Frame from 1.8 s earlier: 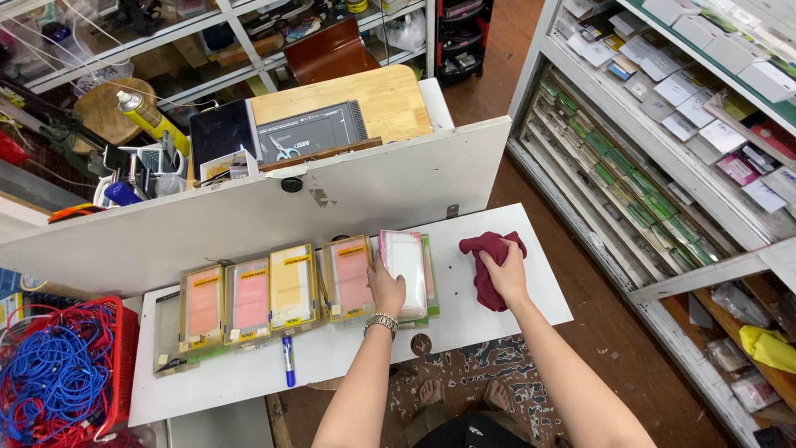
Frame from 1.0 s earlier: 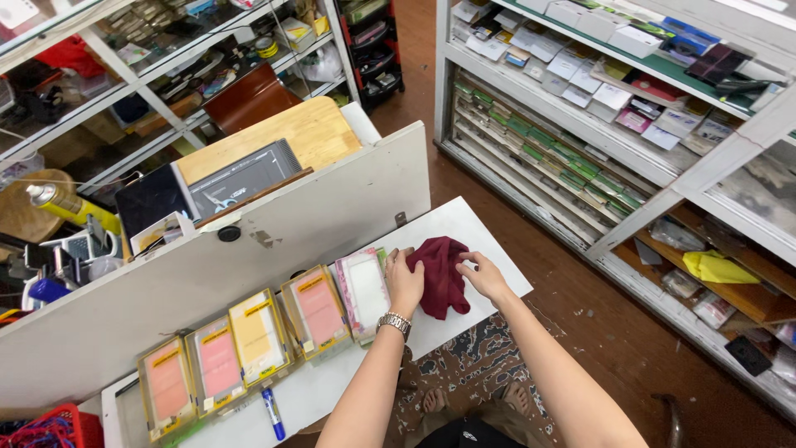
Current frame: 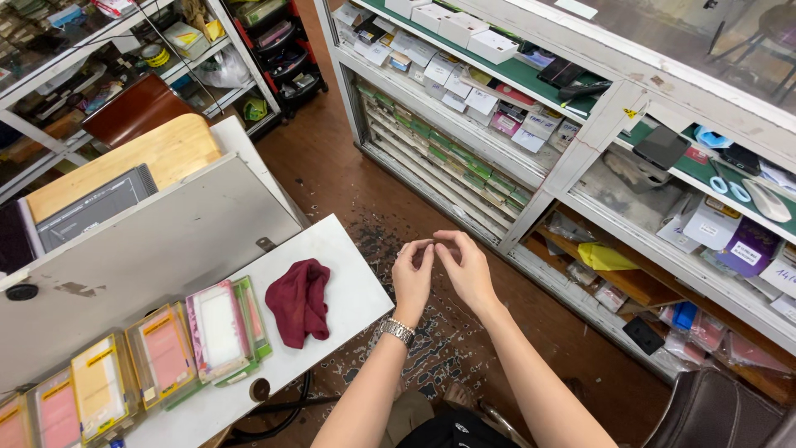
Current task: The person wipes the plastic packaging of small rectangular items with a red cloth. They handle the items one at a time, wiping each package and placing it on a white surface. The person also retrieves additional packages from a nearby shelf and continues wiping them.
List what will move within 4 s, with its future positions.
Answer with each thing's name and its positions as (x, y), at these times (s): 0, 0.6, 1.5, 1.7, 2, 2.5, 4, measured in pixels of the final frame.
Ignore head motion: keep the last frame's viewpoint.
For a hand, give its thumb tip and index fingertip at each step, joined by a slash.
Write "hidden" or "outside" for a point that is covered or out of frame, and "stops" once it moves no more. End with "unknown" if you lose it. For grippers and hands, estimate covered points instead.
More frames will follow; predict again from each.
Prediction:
left hand: (431, 247)/(432, 244) (442, 185)/(443, 185) (435, 171)/(435, 171) (444, 176)/(444, 174) (452, 182)/(453, 180) (457, 187)/(457, 185) (458, 157)/(460, 162)
right hand: (440, 248)/(439, 237) (451, 189)/(451, 180) (442, 177)/(440, 168) (449, 180)/(447, 171) (457, 185)/(457, 177) (461, 192)/(467, 182) (467, 177)/(468, 170)

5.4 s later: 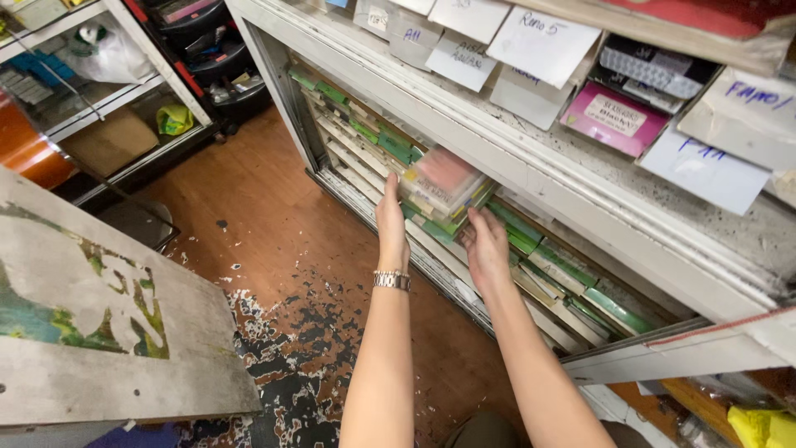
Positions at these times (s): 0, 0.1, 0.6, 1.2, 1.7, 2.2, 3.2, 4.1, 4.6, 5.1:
stack of clear phone case packages: (444, 199) (435, 203) (383, 254) (253, 336) outside outside outside stops
pink case in clear Super Slim package: (444, 178) (437, 180) (352, 209) hidden hidden hidden hidden outside hidden hidden
left hand: (389, 177)/(404, 183) (384, 190)/(400, 196) (269, 276)/(299, 264) unknown
right hand: (473, 211)/(468, 206) (466, 219)/(462, 210) (405, 268)/(407, 251) outside/(140, 413) unknown

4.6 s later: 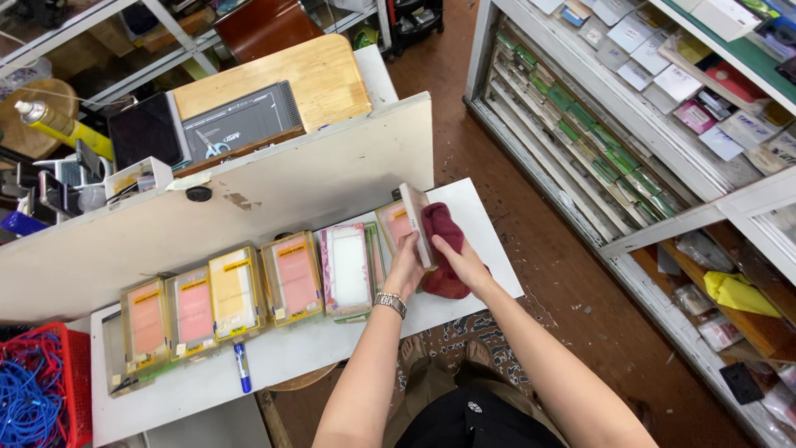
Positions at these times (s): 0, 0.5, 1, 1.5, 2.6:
dark red cloth: (444, 249) (470, 209) (488, 192) (558, 228) (498, 217)
pink case in clear Super Slim package: (418, 227) (452, 197) (466, 186) (500, 220) (494, 203)
left hand: (413, 231)/(422, 227) (457, 214)/(457, 203) (467, 210)/(471, 197) (479, 222)/(490, 217) (489, 222)/(496, 216)
right hand: (434, 241)/(440, 234) (467, 230)/(478, 209) (484, 218)/(501, 194) (574, 208)/(585, 196) (504, 245)/(517, 218)

